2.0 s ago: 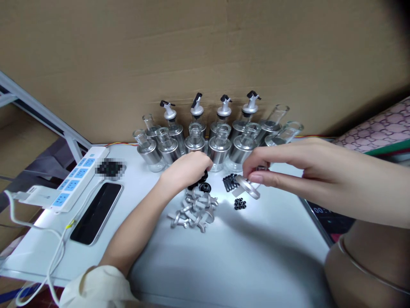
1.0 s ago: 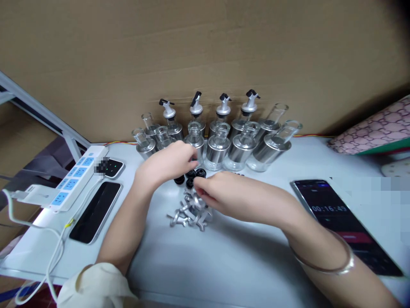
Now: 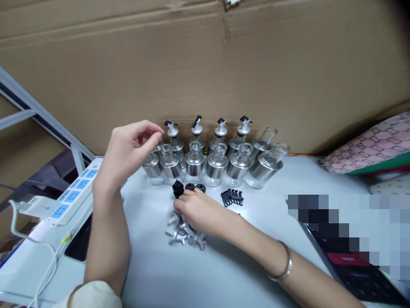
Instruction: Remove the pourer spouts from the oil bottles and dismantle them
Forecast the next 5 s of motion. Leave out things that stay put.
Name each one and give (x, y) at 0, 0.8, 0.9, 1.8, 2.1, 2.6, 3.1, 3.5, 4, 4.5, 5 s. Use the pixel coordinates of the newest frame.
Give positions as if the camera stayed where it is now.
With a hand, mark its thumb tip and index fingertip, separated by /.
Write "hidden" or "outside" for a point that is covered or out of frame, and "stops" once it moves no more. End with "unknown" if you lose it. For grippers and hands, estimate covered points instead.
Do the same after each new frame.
glass oil bottle with steel sleeve: (235, 148) (235, 148) (235, 148) (297, 100) (236, 160) (233, 173) (240, 233) (231, 214) (243, 181) (251, 164) (238, 145)
silver pourer spout body: (243, 128) (243, 128) (243, 128) hidden hidden (286, 125) (291, 120) (287, 120) (295, 144) (282, 138) (258, 146)
black pourer lever: (245, 120) (245, 120) (245, 120) hidden hidden (319, 107) (304, 105) (326, 114) (312, 140) (291, 134) (260, 142)
black rubber stopper: (241, 135) hidden hidden (392, 75) (298, 121) (275, 138) (258, 151) (261, 127) hidden hidden hidden
left hand: (160, 135)/(163, 138) (175, 140)/(179, 146) (176, 142)/(180, 148) (180, 143)/(186, 147) (232, 192)/(217, 130) (243, 194)/(232, 153) (221, 214)/(268, 207) (226, 192)/(259, 182) (270, 193)/(239, 154) (218, 168)/(227, 151) (216, 166)/(225, 149)
right hand: (187, 210)/(181, 214) (244, 122)/(246, 114) (237, 128)/(238, 120) unknown

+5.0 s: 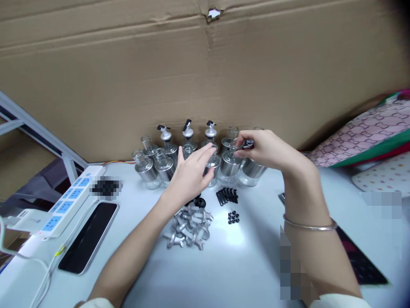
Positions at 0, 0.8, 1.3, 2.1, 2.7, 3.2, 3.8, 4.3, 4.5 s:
silver pourer spout body: (247, 145) (267, 145) (214, 218) (220, 237) (222, 246) (219, 241) (223, 251) (223, 250) (222, 247)
black pourer lever: (249, 142) (267, 152) (210, 216) (216, 221) (219, 223) (218, 221) (216, 220) (231, 195) (239, 192)
left hand: (209, 167)/(217, 150) (261, 224)/(266, 213) (252, 289)/(248, 250) (239, 256)/(243, 260) (244, 271)/(232, 270) (244, 267)/(219, 269) (246, 277)/(225, 268) (253, 285)/(220, 261) (251, 279)/(220, 259)
right hand: (235, 154)/(240, 152) (226, 147)/(251, 149) (198, 226)/(206, 224) (217, 240)/(215, 243) (213, 236)/(226, 232) (213, 233)/(226, 230) (219, 219)/(230, 238) (240, 196)/(247, 199) (249, 197)/(252, 202)

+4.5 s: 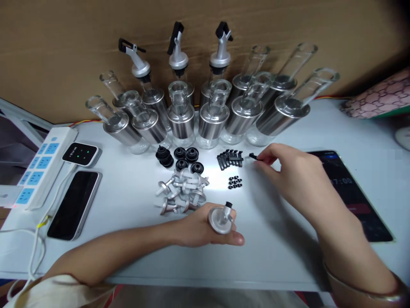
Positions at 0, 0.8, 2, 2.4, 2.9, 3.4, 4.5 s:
silver pourer spout body: (221, 219) (217, 211) (220, 220) (223, 226) (227, 232) (218, 229) (221, 225)
black pourer lever: (254, 157) (244, 163) stops
small black spout cap: (229, 204) (222, 194) hidden hidden hidden hidden (243, 172)
left hand: (257, 259)/(218, 229) (245, 232)/(211, 225) (252, 254)/(212, 235) (245, 252)/(220, 243) (256, 265)/(217, 238) (239, 275)/(212, 255) (252, 264)/(218, 256)
right hand: (259, 159)/(262, 165) (260, 164)/(250, 151) (227, 202)/(238, 219) (226, 208)/(247, 226) (227, 213)/(256, 229) (225, 206)/(239, 224) (248, 171)/(242, 176)

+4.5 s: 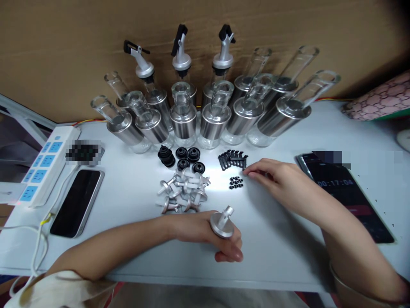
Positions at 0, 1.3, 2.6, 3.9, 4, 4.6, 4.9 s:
silver pourer spout body: (222, 223) (222, 221) (220, 212) (218, 211) (218, 210) (228, 218) (226, 207)
small black spout cap: (244, 172) (240, 179) (240, 178) hidden hidden (241, 183) (241, 183)
black rubber stopper: hidden hidden hidden hidden hidden (215, 216) (214, 207)
left hand: (252, 262)/(219, 254) (252, 259)/(219, 251) (249, 245)/(220, 242) (237, 248)/(212, 230) (234, 249)/(211, 229) (227, 248)/(211, 240) (205, 205)/(204, 208)
right hand: (249, 171)/(243, 176) (254, 185)/(234, 179) (248, 179)/(231, 177) (236, 199)/(229, 194) (228, 205)/(223, 201) (245, 217)/(260, 229) (245, 211)/(263, 229)

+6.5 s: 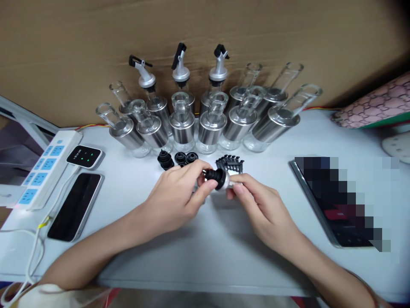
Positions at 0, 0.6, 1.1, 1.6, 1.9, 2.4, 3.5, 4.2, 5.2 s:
silver pourer spout body: (227, 180) (236, 187) (236, 179) (230, 184) (225, 177) (200, 208) (188, 202) (191, 205) hidden
black rubber stopper: (215, 176) (220, 181) (181, 154) (179, 155) (175, 154) (168, 152) stops
pile of silver spout bodies: (181, 195) (181, 195) (181, 195) (181, 195) (181, 195) (180, 197) (182, 199) (183, 200) (172, 202)
left hand: (212, 182)/(213, 179) (214, 179)/(215, 178) (181, 157)/(183, 150) (175, 156)/(177, 154) (176, 156)/(177, 153) (171, 203)/(171, 183) (186, 224)/(185, 194) (185, 221)/(188, 191) unknown
right hand: (234, 185)/(228, 195) (239, 180)/(257, 215) (239, 176)/(252, 203) (234, 179)/(242, 206) (231, 180)/(227, 202) (213, 207)/(200, 203) (199, 211)/(199, 180) (198, 215)/(193, 185) (222, 139)/(216, 137)

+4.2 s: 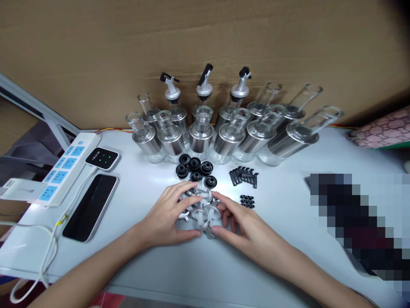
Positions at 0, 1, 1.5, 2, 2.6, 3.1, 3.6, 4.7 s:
glass oil bottle with steel sleeve: (229, 114) (229, 114) (229, 114) (232, 159) (239, 238) (224, 243) (226, 243) hidden
silver pourer spout with black lever: (241, 86) (241, 86) (239, 83) (242, 113) (247, 175) (244, 166) (252, 168) hidden
right hand: (213, 226)/(208, 194) (254, 153)/(247, 151) (232, 81)/(231, 80) unknown

